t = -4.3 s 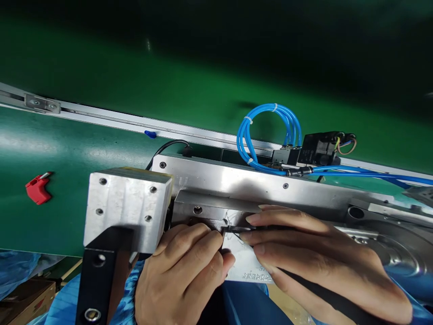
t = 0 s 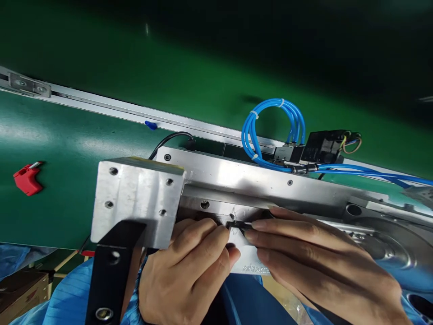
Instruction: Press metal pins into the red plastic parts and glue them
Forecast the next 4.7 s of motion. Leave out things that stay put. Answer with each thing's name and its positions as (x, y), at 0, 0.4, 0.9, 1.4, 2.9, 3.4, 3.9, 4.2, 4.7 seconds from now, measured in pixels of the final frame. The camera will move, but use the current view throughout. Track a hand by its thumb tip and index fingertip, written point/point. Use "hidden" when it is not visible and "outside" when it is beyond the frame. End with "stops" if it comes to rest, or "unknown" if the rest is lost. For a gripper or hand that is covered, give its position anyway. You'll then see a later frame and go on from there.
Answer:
black tweezers: (304, 283) (306, 288) (309, 288) (306, 288) (310, 289) (314, 293) (314, 291) (318, 294) (400, 304)
right hand: (271, 258)/(250, 254) (267, 254)/(252, 253) (266, 255)/(255, 252) (270, 257)/(253, 256) (264, 256)/(251, 256) (263, 248)/(253, 253) (262, 250)/(252, 259) (261, 246)/(254, 257) (302, 236)/(310, 245)

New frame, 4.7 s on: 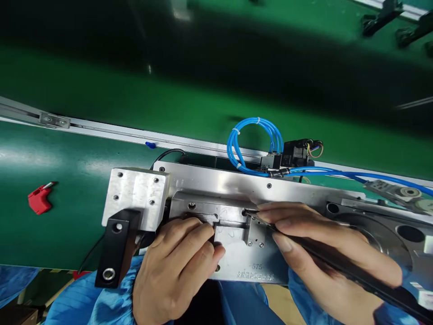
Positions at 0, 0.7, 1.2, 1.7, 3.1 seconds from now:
black tweezers: (338, 266) outside hidden hidden hidden
left hand: (216, 242)/(212, 251) (215, 227)/(229, 225) unknown
right hand: (275, 227)/(272, 228) outside/(292, 284) unknown

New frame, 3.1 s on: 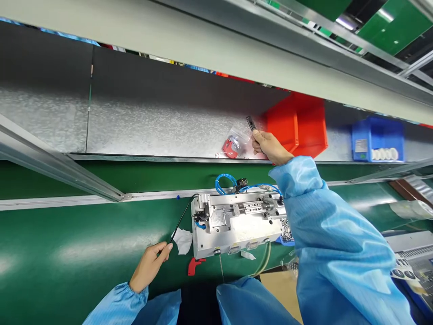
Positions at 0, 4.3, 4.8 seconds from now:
red plastic part: (194, 265) (188, 276) (195, 272)
left hand: (172, 242)/(163, 260) (182, 279)/(181, 272) unknown

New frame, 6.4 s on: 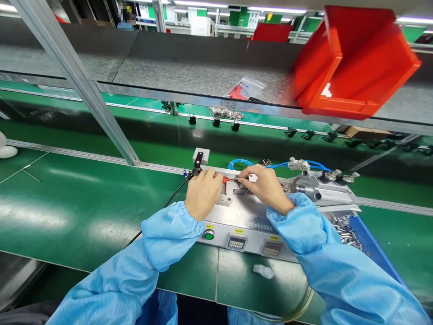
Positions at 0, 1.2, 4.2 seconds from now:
left hand: (217, 180)/(216, 184) (209, 191)/(211, 191) outside
right hand: (239, 176)/(240, 180) (255, 190)/(253, 190) unknown

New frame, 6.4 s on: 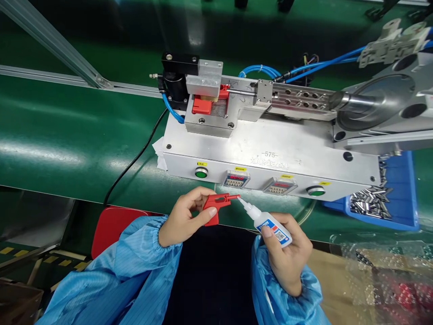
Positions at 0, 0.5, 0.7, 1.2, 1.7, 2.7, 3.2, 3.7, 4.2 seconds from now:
red plastic part: (216, 205) (216, 204) (215, 205) (215, 204) (216, 205) (214, 205) (211, 201) (197, 198) (178, 202)
white glue bottle: (269, 226) (270, 226) (269, 227) (269, 227) (269, 228) (266, 226) (263, 209) (266, 215) (266, 215)
left hand: (218, 206)/(218, 199) (218, 205)/(218, 199) (218, 207)/(218, 200) (217, 206)/(218, 199) (217, 207)/(217, 200) (216, 206)/(216, 199) (212, 197)/(214, 189) (205, 200)/(204, 189) (185, 202)/(186, 191)
right hand: (261, 219)/(260, 221) (262, 218)/(260, 221) (262, 219)/(259, 221) (262, 220)/(259, 222) (261, 220)/(259, 222) (260, 219)/(257, 220) (257, 210)/(259, 203) (297, 216)/(283, 209) (230, 83)/(225, 87)

